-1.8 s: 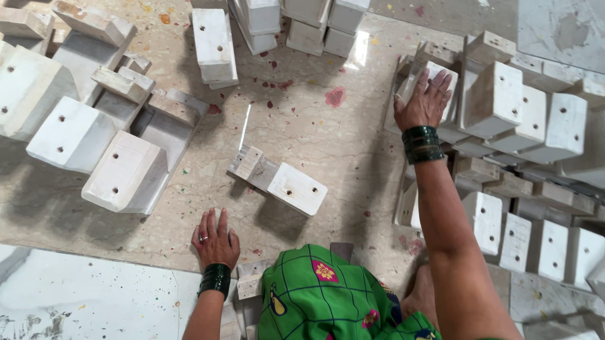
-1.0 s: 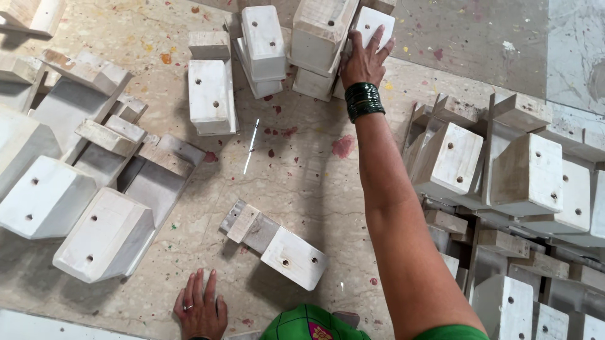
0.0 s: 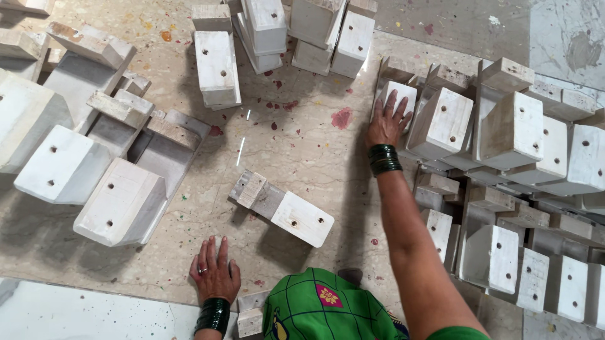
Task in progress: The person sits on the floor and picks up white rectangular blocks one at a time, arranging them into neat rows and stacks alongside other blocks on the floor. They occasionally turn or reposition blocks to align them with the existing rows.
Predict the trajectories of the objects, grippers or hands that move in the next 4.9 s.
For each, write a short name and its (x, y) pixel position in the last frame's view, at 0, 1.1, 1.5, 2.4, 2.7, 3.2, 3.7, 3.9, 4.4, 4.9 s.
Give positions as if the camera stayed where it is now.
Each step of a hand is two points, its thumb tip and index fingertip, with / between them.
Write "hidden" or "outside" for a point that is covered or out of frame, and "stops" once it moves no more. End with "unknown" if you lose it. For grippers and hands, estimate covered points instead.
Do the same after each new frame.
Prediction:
small white wooden bracket block: (354, 40) (358, 29) (356, 73) (354, 177) (406, 96) (406, 102) stops
small white wooden bracket block: (216, 57) (216, 57) (216, 57) (216, 57) (216, 57) (216, 57) (218, 55) (257, 84) (363, 157) (371, 162)
small white wooden bracket block: (224, 102) (224, 102) (224, 102) (224, 102) (224, 102) (224, 102) (224, 102) (224, 102) (224, 102) (206, 68)
left hand: (232, 262)/(224, 238) (228, 270)/(218, 248) (231, 263)/(222, 239) (237, 247)/(228, 225) (237, 249)/(228, 227) (239, 253)/(229, 230) (240, 258)/(229, 233) (240, 256)/(230, 232) (241, 255)/(231, 232) (243, 260)/(231, 236)
right hand: (375, 119)/(379, 96) (334, 75)/(338, 37) (327, 116)/(333, 79) (348, 184)/(359, 151) (380, 107)/(403, 75) (313, 117)/(349, 81) (204, 85)/(213, 35) (263, 114)/(268, 79) (350, 163)/(356, 137) (208, 97)/(197, 59)

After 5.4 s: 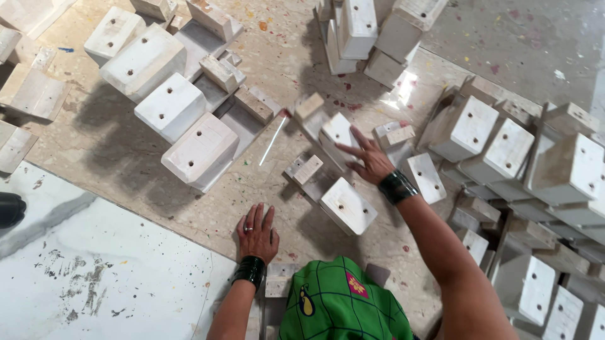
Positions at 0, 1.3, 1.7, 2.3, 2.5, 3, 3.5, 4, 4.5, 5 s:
small white wooden bracket block: (332, 132) (395, 255) stops
white wooden bracket block: (358, 23) (356, 28) (356, 46) (396, 154) (438, 194) (473, 199) stops
white wooden bracket block: (339, 60) (335, 55) (335, 72) (372, 180) (402, 216) (433, 230) stops
large beige wooden bracket block: (410, 23) (410, 23) (410, 23) (410, 23) (410, 23) (410, 23) (410, 23) (409, 23) (388, 36) (381, 45)
large whitish wooden bracket block: (386, 69) (386, 69) (386, 69) (386, 69) (386, 69) (386, 69) (386, 69) (381, 76) (363, 84) (352, 91)
left hand: (273, 231)/(271, 207) (269, 246)/(266, 220) (269, 245)/(266, 219) (272, 228)/(271, 204) (273, 226)/(271, 203) (270, 228)/(268, 204) (267, 236)/(265, 211) (258, 251)/(256, 229) (264, 246)/(261, 223) (271, 240)/(268, 215)
right hand: (345, 164)/(336, 144) (326, 66)/(359, 53) (333, 91)/(357, 83) (384, 201)/(405, 187) (414, 242)/(435, 231) (459, 254)/(460, 246) (428, 95)/(419, 87) (429, 24)/(422, 24) (395, 56)/(387, 57) (394, 62)/(384, 68)

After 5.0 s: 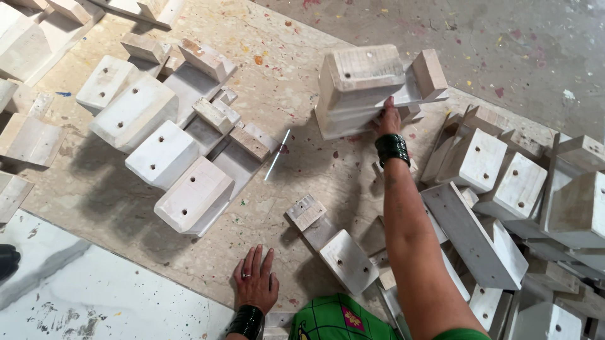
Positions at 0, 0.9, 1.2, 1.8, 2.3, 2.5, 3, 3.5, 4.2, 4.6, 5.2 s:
white wooden bracket block: (477, 238) (477, 238) (477, 238) (477, 238) (477, 238) (477, 238) (477, 238) (477, 238) (477, 238) (481, 237) (464, 232)
large beige wooden bracket block: (378, 76) (336, 150) stops
large whitish wooden bracket block: (352, 120) (329, 193) stops
left hand: (273, 276)/(269, 249) (273, 263)/(270, 237) (273, 251)/(271, 226) (307, 277)/(294, 245) (323, 285)/(329, 270) (326, 300)/(330, 276) (310, 303)/(309, 275) (301, 277)/(296, 287) (370, 306)/(363, 296) (391, 305)/(385, 293) (410, 287)/(404, 262)
right hand: (393, 89)/(383, 93) (399, 223)/(389, 211) outside/(474, 318) outside/(461, 328) outside/(470, 335) outside outside outside outside (462, 252)/(480, 229) (457, 231)/(468, 220)

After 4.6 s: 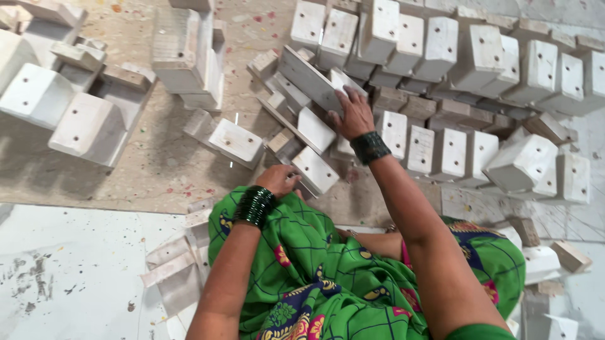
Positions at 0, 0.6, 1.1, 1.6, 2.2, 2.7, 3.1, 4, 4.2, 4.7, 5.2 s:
white wooden bracket block: (323, 85) (314, 88) (261, 135) (302, 149) (358, 120) (359, 122) (354, 127) stops
white wooden bracket block: (304, 126) (304, 126) (304, 126) (304, 126) (304, 126) (304, 126) (304, 126) (283, 120) (248, 131) (270, 145) (272, 148)
left hand: (300, 178)/(297, 174) (301, 153)/(298, 140) (258, 138)/(254, 128) (282, 133)/(299, 139) (306, 152)/(314, 153) (311, 169)/(310, 164) (304, 154)/(303, 144) (292, 136)/(255, 123) (250, 139)/(226, 134) (240, 142)/(253, 139) (237, 143)/(259, 137)
right hand: (330, 112)/(336, 88) (323, 98)/(326, 85) (270, 160)/(268, 144) (308, 188)/(320, 147) (343, 136)/(351, 109) (344, 139)/(351, 116) (317, 140)/(320, 117) (294, 140)/(289, 129) (272, 148)/(264, 132) (357, 68)/(363, 33) (376, 51)/(374, 26)

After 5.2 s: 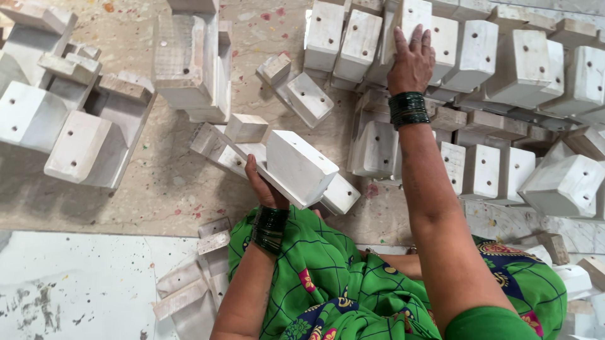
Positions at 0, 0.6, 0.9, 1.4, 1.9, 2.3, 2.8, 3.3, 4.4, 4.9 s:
small white wooden bracket block: (302, 93) (302, 93) (302, 93) (295, 90) (297, 100) (349, 19) (374, 13) (369, 32) stops
small white wooden bracket block: (339, 194) (339, 194) (339, 194) (339, 194) (339, 194) (339, 194) (339, 194) (339, 194) (339, 194) (317, 181)
white wooden bracket block: (286, 163) (285, 165) (289, 163) (291, 163) (292, 160) (286, 165) (296, 159) (291, 156) (338, 11) (326, 37)
left hand: (247, 158)/(271, 148) (255, 157)/(286, 148) (259, 153)/(291, 146) (260, 156)/(289, 147) (259, 151)/(282, 141) (257, 153)/(294, 139) (266, 147)/(291, 140) (266, 141)/(295, 133) (307, 140)/(317, 135) (289, 138)/(291, 130)
right hand: (398, 51)/(397, 24) (396, 56)/(400, 25) (383, 50)/(402, 7) (307, 107)/(302, 76) (302, 114)/(301, 85) (355, 36)/(364, 10) (348, 52)/(369, 16) (311, 202)/(290, 142) (314, 52)/outside (326, 204)/(323, 167)

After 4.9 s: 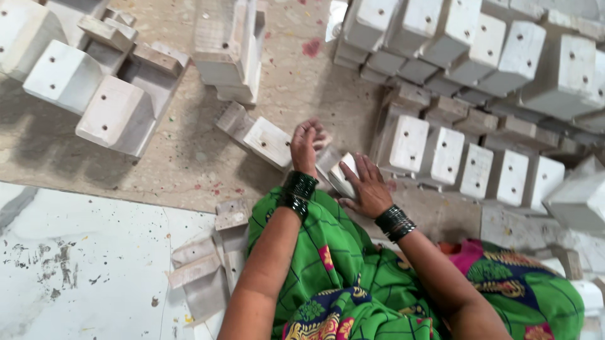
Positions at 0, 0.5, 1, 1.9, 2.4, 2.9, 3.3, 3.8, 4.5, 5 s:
small white wooden bracket block: (340, 170) (337, 148) (338, 151) (361, 129) (360, 123) (365, 127) (365, 127) (365, 127) (340, 129) (429, 123)
white wooden bracket block with grey base: (260, 138) (260, 138) (260, 138) (260, 138) (260, 138) (260, 138) (254, 134) (271, 151) stops
left hand: (312, 126)/(315, 118) (329, 137)/(328, 127) (367, 181)/(340, 135) (354, 163)/(369, 124) (364, 164)/(367, 139) (353, 156)/(358, 139) (327, 147)/(326, 132) (321, 144)/(320, 128) (313, 136)/(313, 118) (309, 143)/(282, 119)
right hand: (341, 196)/(343, 159) (329, 174)/(337, 141) (379, 193)/(375, 175) (345, 220)/(346, 192) (346, 210)/(348, 185) (294, 169)/(286, 139) (267, 161)/(251, 122) (306, 163)/(305, 117) (324, 164)/(316, 124) (402, 178)/(418, 129)

